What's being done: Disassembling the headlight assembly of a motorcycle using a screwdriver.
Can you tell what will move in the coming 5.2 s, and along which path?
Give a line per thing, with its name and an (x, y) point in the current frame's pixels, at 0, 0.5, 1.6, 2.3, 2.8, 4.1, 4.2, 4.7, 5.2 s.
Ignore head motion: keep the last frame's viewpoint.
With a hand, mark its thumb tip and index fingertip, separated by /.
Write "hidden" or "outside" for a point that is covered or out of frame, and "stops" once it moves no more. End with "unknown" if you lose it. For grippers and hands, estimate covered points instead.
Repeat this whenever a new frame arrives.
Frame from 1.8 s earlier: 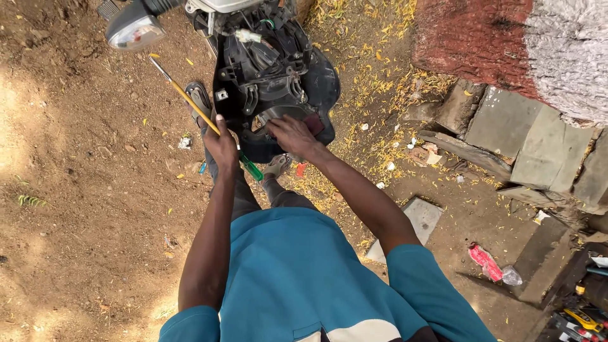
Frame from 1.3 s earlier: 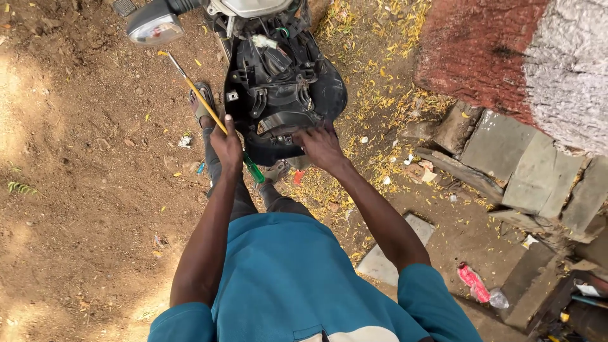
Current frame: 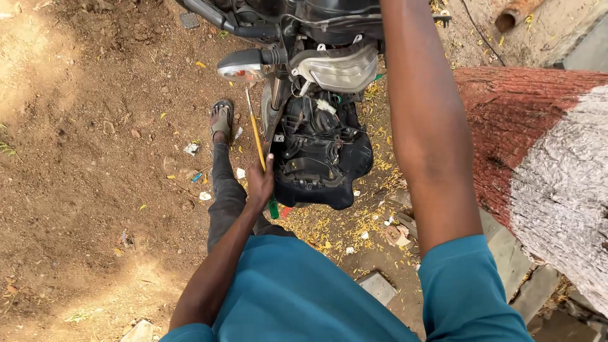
long screwdriver with yellow shaft and green handle: (260, 154) (220, 148) (239, 161) (249, 159) (233, 149) (276, 151) (279, 154) (286, 149) (275, 150)
white lamp unit with clear lens: (337, 67) (337, 67) (337, 67) (337, 67) hidden (334, 156) (330, 157) stops
left hand: (270, 155)/(266, 146) (239, 152)/(245, 143) (245, 152)/(256, 182) (253, 149)/(265, 181) (250, 150)/(259, 173) (304, 165)/(304, 158) (306, 168)/(307, 160) (312, 174)/(311, 161) (291, 158)/(302, 170)
right hand: outside (363, 32)/(365, 32) (409, 311)/(380, 272) outside/(356, 325) unknown

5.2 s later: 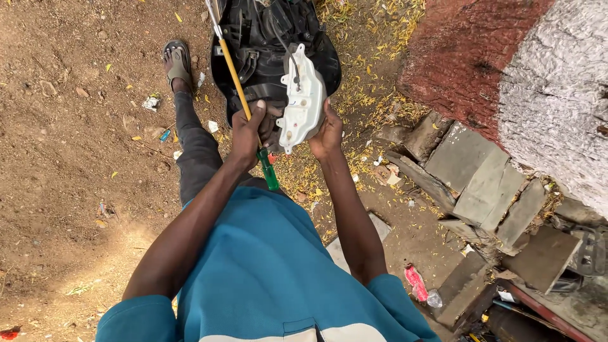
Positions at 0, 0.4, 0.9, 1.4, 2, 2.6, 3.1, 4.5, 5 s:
white lamp unit with clear lens: (302, 99) (310, 102) (305, 101) (305, 106) (293, 114) (289, 112) stops
left hand: (262, 103)/(276, 115) (263, 104)/(270, 118) (259, 101)/(264, 121) (257, 100)/(262, 118) (258, 98)/(263, 96) (265, 101)/(260, 97) (273, 100)/(257, 90) stops
right hand: (329, 100)/(312, 91) (330, 100)/(313, 94) (323, 92)/(303, 88) (315, 93)/(299, 91) (299, 89)/(288, 96) (296, 86)/(284, 93) (298, 86)/(287, 87) stops

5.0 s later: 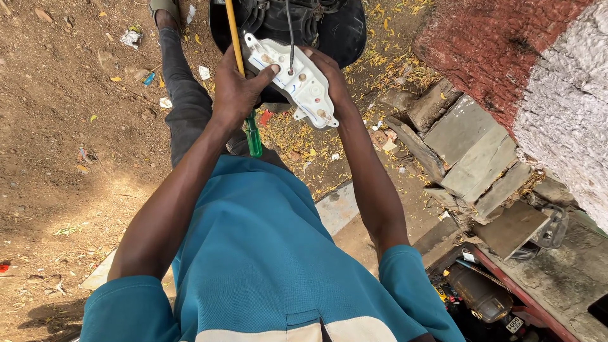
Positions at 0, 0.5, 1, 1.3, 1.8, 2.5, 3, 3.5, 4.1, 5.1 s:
long screwdriver with yellow shaft and green handle: (239, 63) (236, 64) (233, 63) (228, 61) (228, 61) (229, 62) (227, 58) (224, 49) (232, 47) (243, 54)
white lamp unit with clear lens: (292, 81) (293, 81) (292, 78) (287, 72) (287, 73) (294, 73) (300, 73) (297, 77) (310, 83) (327, 62)
left hand: (275, 68)/(257, 48) (259, 52)/(258, 56) (256, 49)/(254, 57) (250, 46)/(248, 54) (249, 44)/(245, 54) (245, 43)/(249, 57) (233, 40)/(247, 62) (243, 30)/(240, 53) (252, 37)/(250, 58) (268, 43)/(272, 52)
right hand: (309, 53)/(294, 50) (308, 53)/(294, 51) (325, 50)/(296, 52) (327, 64)/(303, 54) (322, 72)/(305, 55) (331, 62)/(311, 60) (349, 60)/(313, 66) (372, 72)/(310, 62) (369, 87)/(328, 66) (382, 67)/(357, 47)

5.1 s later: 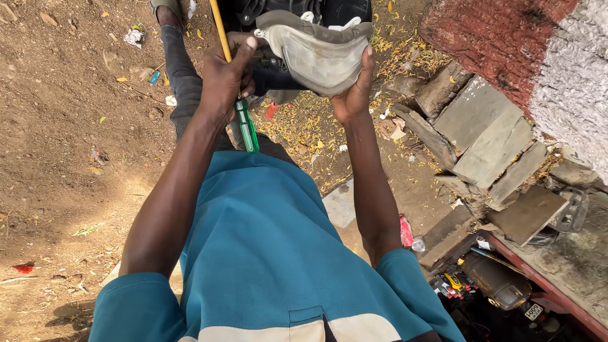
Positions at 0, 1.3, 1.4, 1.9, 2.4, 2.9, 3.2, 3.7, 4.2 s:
long screwdriver with yellow shaft and green handle: (227, 52) (209, 40) (216, 39) (228, 33) (227, 32) (226, 34) (199, 36) (192, 43) (200, 44)
white lamp unit with clear lens: (315, 53) (318, 18) (317, 21) (304, 39) (295, 32) (291, 37) (289, 34) (285, 37) (283, 38)
left hand: (251, 39)/(257, 48) (236, 27)/(240, 39) (241, 26)/(245, 39) (255, 22)/(247, 35) (254, 26)/(244, 34) (255, 32)/(247, 39) (227, 28)/(223, 33) (220, 43)/(208, 35) (226, 47)/(214, 31)
right hand: (373, 54)/(347, 35) (340, 52)/(358, 8) (340, 54)/(357, 10) (333, 60)/(337, 18) (315, 64)/(329, 8) (303, 57)/(317, 13) (305, 52)/(320, 14) (303, 54)/(317, 20) (300, 55)/(314, 22)

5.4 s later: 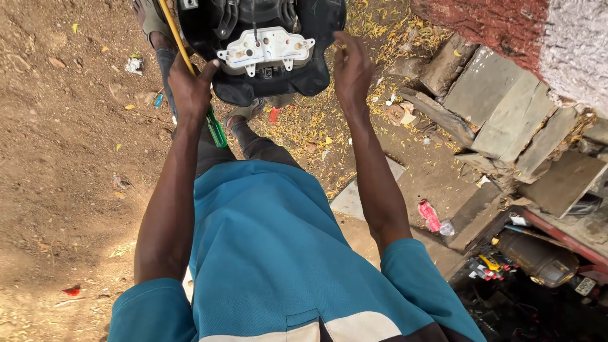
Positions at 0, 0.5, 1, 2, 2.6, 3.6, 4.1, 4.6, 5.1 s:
long screwdriver with yellow shaft and green handle: (187, 63) (189, 57) (186, 54) (198, 63) (200, 64) (139, 82) (195, 62) (204, 60) (207, 57)
white lamp unit with clear lens: (266, 51) (265, 53) (263, 52) (267, 58) (269, 57) (225, 44) stops
black headlight housing: (263, 23) (260, 23) (258, 20) (264, 26) (265, 25) (210, 13) stops
handful of small silver screws: hidden hidden hidden hidden hidden (173, 125) (222, 105) (227, 106) (228, 110)
left hand: (216, 61)/(194, 48) (218, 59)/(204, 49) (218, 58)/(203, 47) (217, 52)/(211, 72) (219, 54)/(214, 61) (138, 91)/(175, 101) (192, 58)/(236, 56) (204, 58)/(250, 57) (201, 55)/(259, 54)
right hand: (340, 49)/(342, 30) (317, 49)/(314, 37) (318, 49)/(316, 34) (309, 44)/(319, 38) (310, 47)/(318, 41) (356, 67)/(344, 68) (250, 114)/(248, 103) (240, 101)/(238, 87) (240, 101)/(231, 90)

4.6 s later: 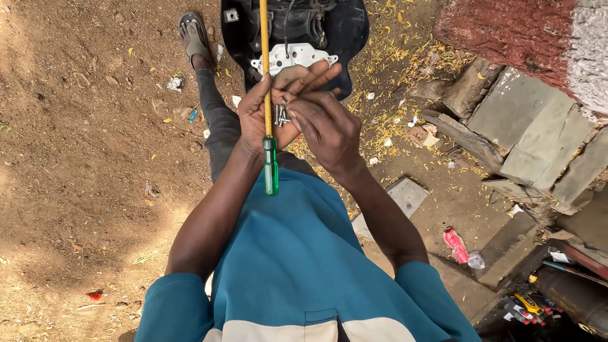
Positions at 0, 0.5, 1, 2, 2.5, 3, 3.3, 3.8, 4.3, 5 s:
long screwdriver with yellow shaft and green handle: (266, 76) (269, 74) (271, 73) (282, 74) (274, 70) (256, 63) (268, 61) (309, 55) (195, 87) (237, 58)
left hand: (265, 75)/(305, 73) (263, 72)/(312, 71) (234, 72)/(318, 74) (280, 72)/(329, 79) (275, 65)/(320, 75) (262, 59)/(283, 105) (238, 74)/(273, 111) (181, 88)/(175, 114) (224, 79)/(227, 104) (260, 72)/(252, 75)
right hand: (290, 112)/(291, 99) (289, 112)/(284, 102) (285, 114)/(287, 102) (296, 111)/(297, 103) (300, 123)/(296, 109) (319, 132)/(314, 130) (324, 132)/(318, 131) (348, 131)/(346, 128) (269, 121)/(273, 118) (285, 70)/(282, 62)

